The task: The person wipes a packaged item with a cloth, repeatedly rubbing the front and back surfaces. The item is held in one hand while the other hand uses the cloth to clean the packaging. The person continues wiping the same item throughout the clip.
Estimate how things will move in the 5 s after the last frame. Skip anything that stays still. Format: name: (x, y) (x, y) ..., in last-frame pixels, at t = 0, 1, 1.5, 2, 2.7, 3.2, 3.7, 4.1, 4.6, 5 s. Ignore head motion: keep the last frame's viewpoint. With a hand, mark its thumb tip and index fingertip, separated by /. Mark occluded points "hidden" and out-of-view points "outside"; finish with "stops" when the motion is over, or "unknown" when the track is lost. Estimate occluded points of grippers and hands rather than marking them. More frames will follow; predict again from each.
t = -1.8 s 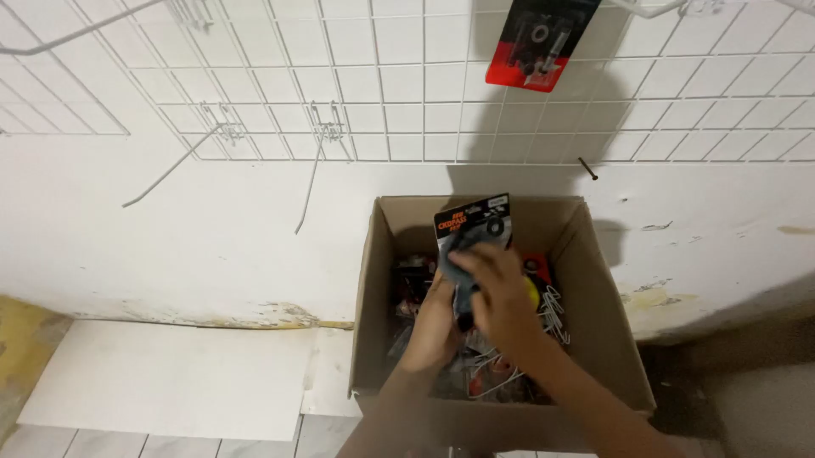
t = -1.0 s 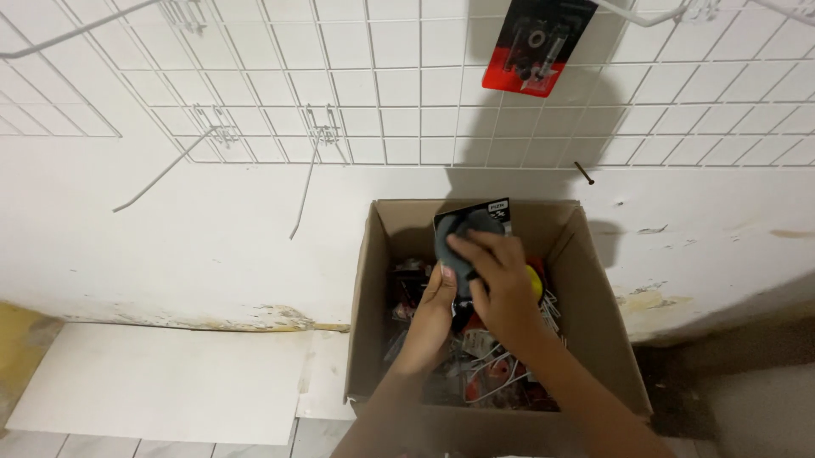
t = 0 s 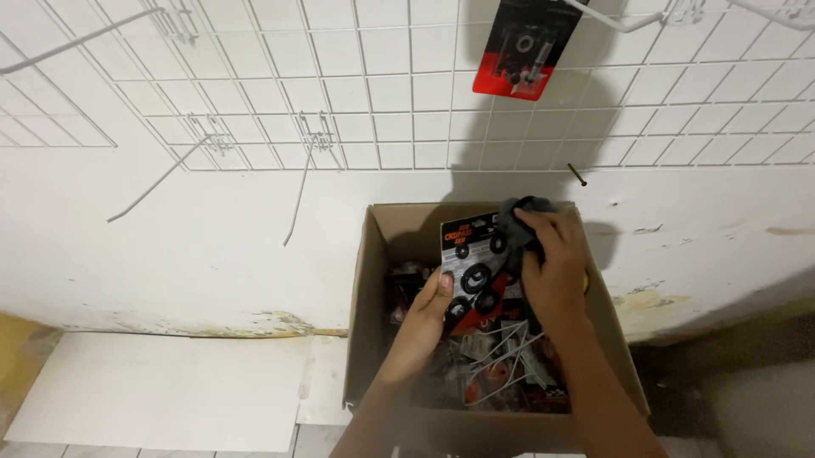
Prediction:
black and orange blister pack of ring seals: (476, 272) (476, 270) (469, 262) (466, 260) (458, 258) (468, 266) (468, 258) (462, 252) (447, 250) (453, 253)
dark grey cloth: (521, 225) (488, 258) (499, 265) (479, 272) (491, 277) (501, 277) (494, 281) (470, 296) (506, 289) (521, 289)
left hand: (452, 268)/(457, 250) (444, 241)/(447, 254) (440, 260)/(440, 246) (438, 265)/(436, 248) (423, 261)/(433, 237) (435, 272)/(454, 252) (436, 266)/(451, 244) (431, 267)/(440, 243) (427, 272)/(442, 256) (427, 277)/(441, 258)
right hand: (535, 251)/(512, 207) (496, 290)/(467, 265) (511, 296)/(495, 259) (493, 307)/(474, 269) (505, 312)/(482, 269) (526, 308)/(498, 271) (510, 321)/(482, 281) (494, 340)/(462, 307) (523, 328)/(499, 288) (534, 322)/(514, 284)

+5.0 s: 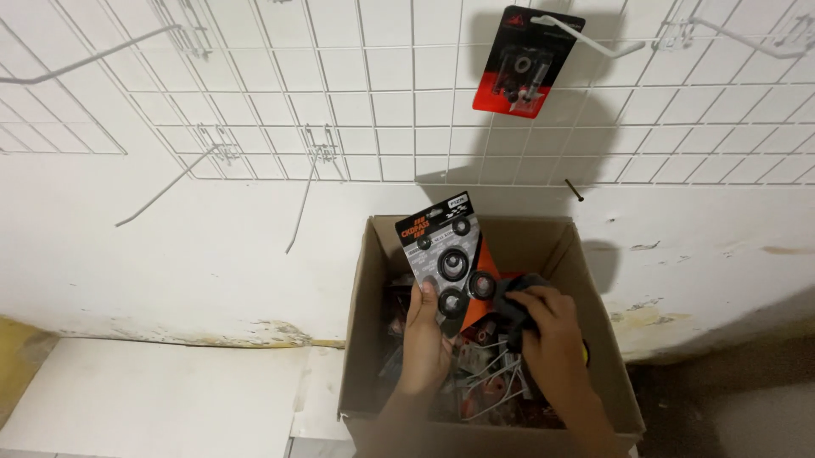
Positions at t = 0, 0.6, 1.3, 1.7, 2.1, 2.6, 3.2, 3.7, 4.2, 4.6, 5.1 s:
black and orange blister pack of ring seals: (451, 265) (453, 265) (438, 264) (439, 263) (445, 268) (454, 275) (466, 282) (467, 283) (471, 285) (471, 282) (478, 284)
dark grey cloth: (517, 302) (461, 308) (493, 295) (504, 298) (517, 283) (493, 278) (477, 264) (472, 260) (478, 252) (483, 233) (479, 244)
left hand: (425, 287)/(439, 269) (426, 287)/(444, 267) (409, 284)/(425, 268) (410, 285)/(427, 265) (414, 285)/(433, 270) (423, 288)/(438, 268) (434, 291)/(448, 273) (436, 292)/(450, 269) (438, 292)/(449, 267) (448, 290)/(447, 257) (454, 297)/(454, 262)
right hand: (530, 335)/(510, 297) (482, 350)/(455, 315) (508, 332)/(485, 294) (525, 336)/(494, 292) (528, 318)/(507, 273) (519, 307)/(488, 276) (501, 299)/(465, 266) (496, 293)/(462, 269) (502, 288)/(472, 256) (500, 258)/(476, 223) (497, 281)/(472, 238)

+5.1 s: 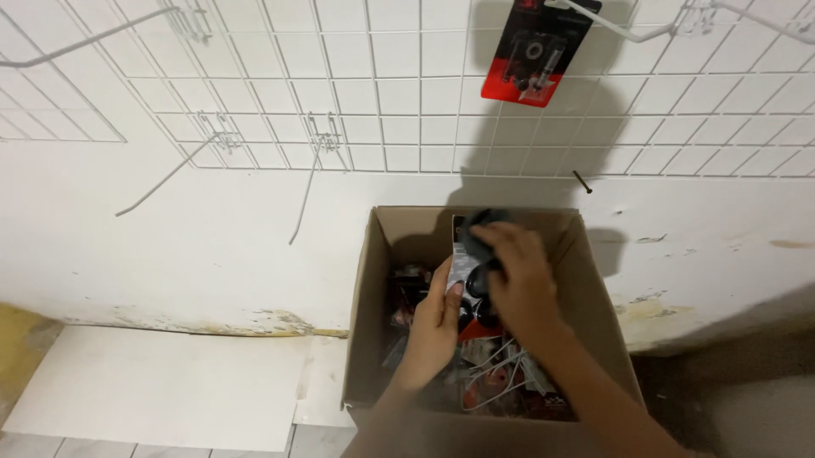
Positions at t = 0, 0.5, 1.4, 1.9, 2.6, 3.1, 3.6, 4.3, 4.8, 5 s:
black and orange blister pack of ring seals: (481, 276) (458, 261) (444, 266) (463, 272) (453, 264) (461, 267) (451, 261) (441, 257) (464, 265) (459, 263)
dark grey cloth: (483, 235) (468, 292) (482, 286) (477, 306) (454, 302) (479, 283) (463, 310) (469, 312) (488, 263) (462, 276)
left hand: (457, 289)/(457, 254) (427, 267)/(437, 238) (405, 271)/(413, 249) (436, 277)/(442, 251) (430, 289)/(426, 252) (432, 284)/(439, 261) (421, 275)/(428, 252) (414, 276)/(422, 252) (439, 281)/(447, 255) (437, 281)/(441, 252)
right hand: (501, 273)/(476, 230) (488, 331)/(460, 295) (499, 315)/(483, 281) (486, 284)/(491, 260) (470, 351)/(449, 291) (478, 312)/(474, 272) (487, 350)/(451, 309) (506, 349)/(468, 304) (516, 293)/(484, 247) (490, 301)/(458, 271)

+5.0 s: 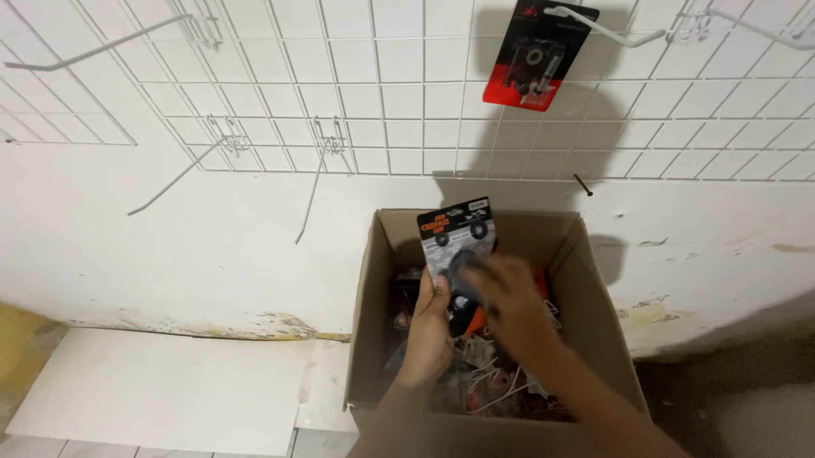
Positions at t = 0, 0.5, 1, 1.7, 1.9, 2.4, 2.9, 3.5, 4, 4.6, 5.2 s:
black and orange blister pack of ring seals: (463, 263) (471, 274) (477, 273) (467, 264) (471, 264) (462, 281) (461, 282) (448, 283) (446, 267) (452, 236) (433, 231)
dark grey cloth: (467, 276) (477, 246) (454, 244) (526, 262) (534, 279) (474, 267) (447, 257) (466, 260) (459, 294) (490, 236) (454, 292)
left hand: (442, 281)/(446, 252) (457, 290)/(455, 254) (466, 288)/(446, 247) (449, 280)/(428, 235) (449, 275)/(408, 236) (402, 279)/(458, 267) (401, 266)/(466, 259) (389, 274)/(441, 261) (392, 271)/(443, 257) (434, 229)/(448, 237) (404, 226)/(412, 236)
right hand: (495, 301)/(463, 271) (495, 272)/(474, 248) (470, 271)/(439, 245) (503, 227)/(531, 214) (502, 257)/(512, 234) (488, 297)/(474, 265) (454, 286)/(441, 245) (468, 285)/(469, 244) (469, 337)/(457, 290) (492, 257)/(480, 220) (464, 303)/(444, 267)

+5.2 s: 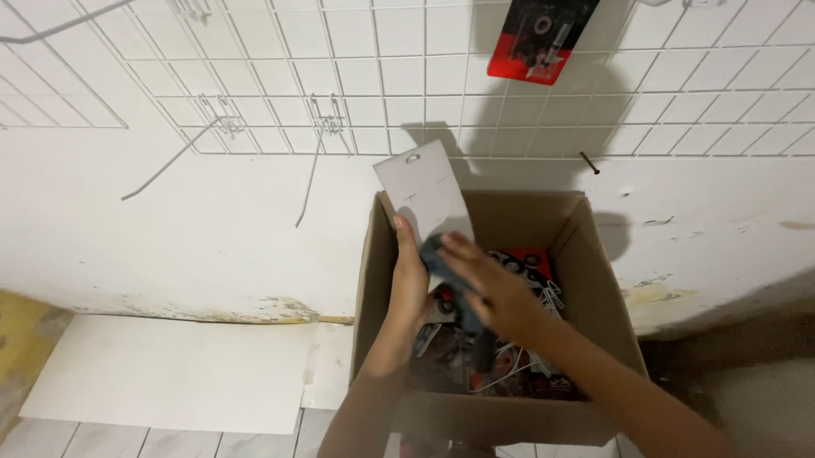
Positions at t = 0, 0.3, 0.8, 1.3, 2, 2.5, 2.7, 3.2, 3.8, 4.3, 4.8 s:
black and orange blister pack of ring seals: (429, 214) (441, 220) (466, 244) (455, 239) (471, 258) (465, 251) (466, 257) stops
dark grey cloth: (451, 275) (521, 216) (470, 206) (449, 262) (486, 232) (452, 256) (457, 243) (492, 240) (453, 249) (479, 219) (491, 231)
left hand: (398, 207)/(408, 220) (408, 204)/(419, 207) (442, 206)/(455, 222) (430, 210)/(442, 223) (459, 234)/(454, 246) (434, 211)/(441, 223) (433, 219)/(469, 229) (440, 239)/(461, 239) (438, 234)/(451, 232) (448, 249)/(444, 252) (439, 250)/(457, 242)
right hand: (460, 286)/(440, 250) (523, 222)/(519, 179) (469, 220)/(466, 181) (442, 268)/(439, 229) (479, 222)/(486, 183) (448, 261)/(450, 222) (448, 242)/(452, 200) (487, 236)/(490, 197) (445, 254)/(445, 213) (473, 212)/(478, 177) (483, 217)/(493, 182)

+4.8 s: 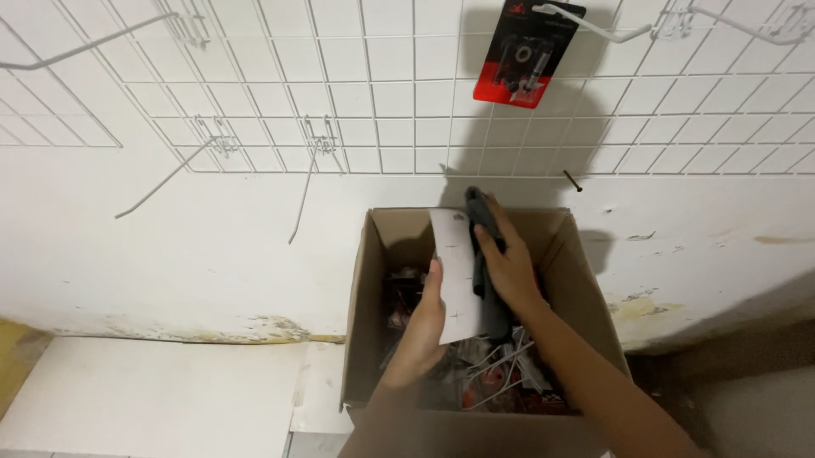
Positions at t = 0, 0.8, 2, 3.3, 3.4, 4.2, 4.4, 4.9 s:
black and orange blister pack of ring seals: (458, 275) (416, 260) (436, 269) (472, 250) (473, 243) (482, 245) (490, 257) (491, 252)
dark grey cloth: (485, 247) (454, 276) (451, 268) (460, 284) (467, 257) (467, 260) (502, 217) (453, 250)
left hand: (435, 266)/(452, 258) (385, 264)/(423, 243) (418, 271)/(444, 247) (436, 265)/(455, 254) (441, 247)/(439, 236) (459, 252)/(453, 233) (471, 253)/(464, 233) (461, 266)/(451, 251)
right hand: (477, 233)/(486, 199) (452, 294)/(446, 255) (443, 274)/(435, 233) (481, 321)/(454, 282) (493, 284)/(468, 249) (489, 283)/(466, 244) (521, 244)/(506, 197) (480, 265)/(447, 243)

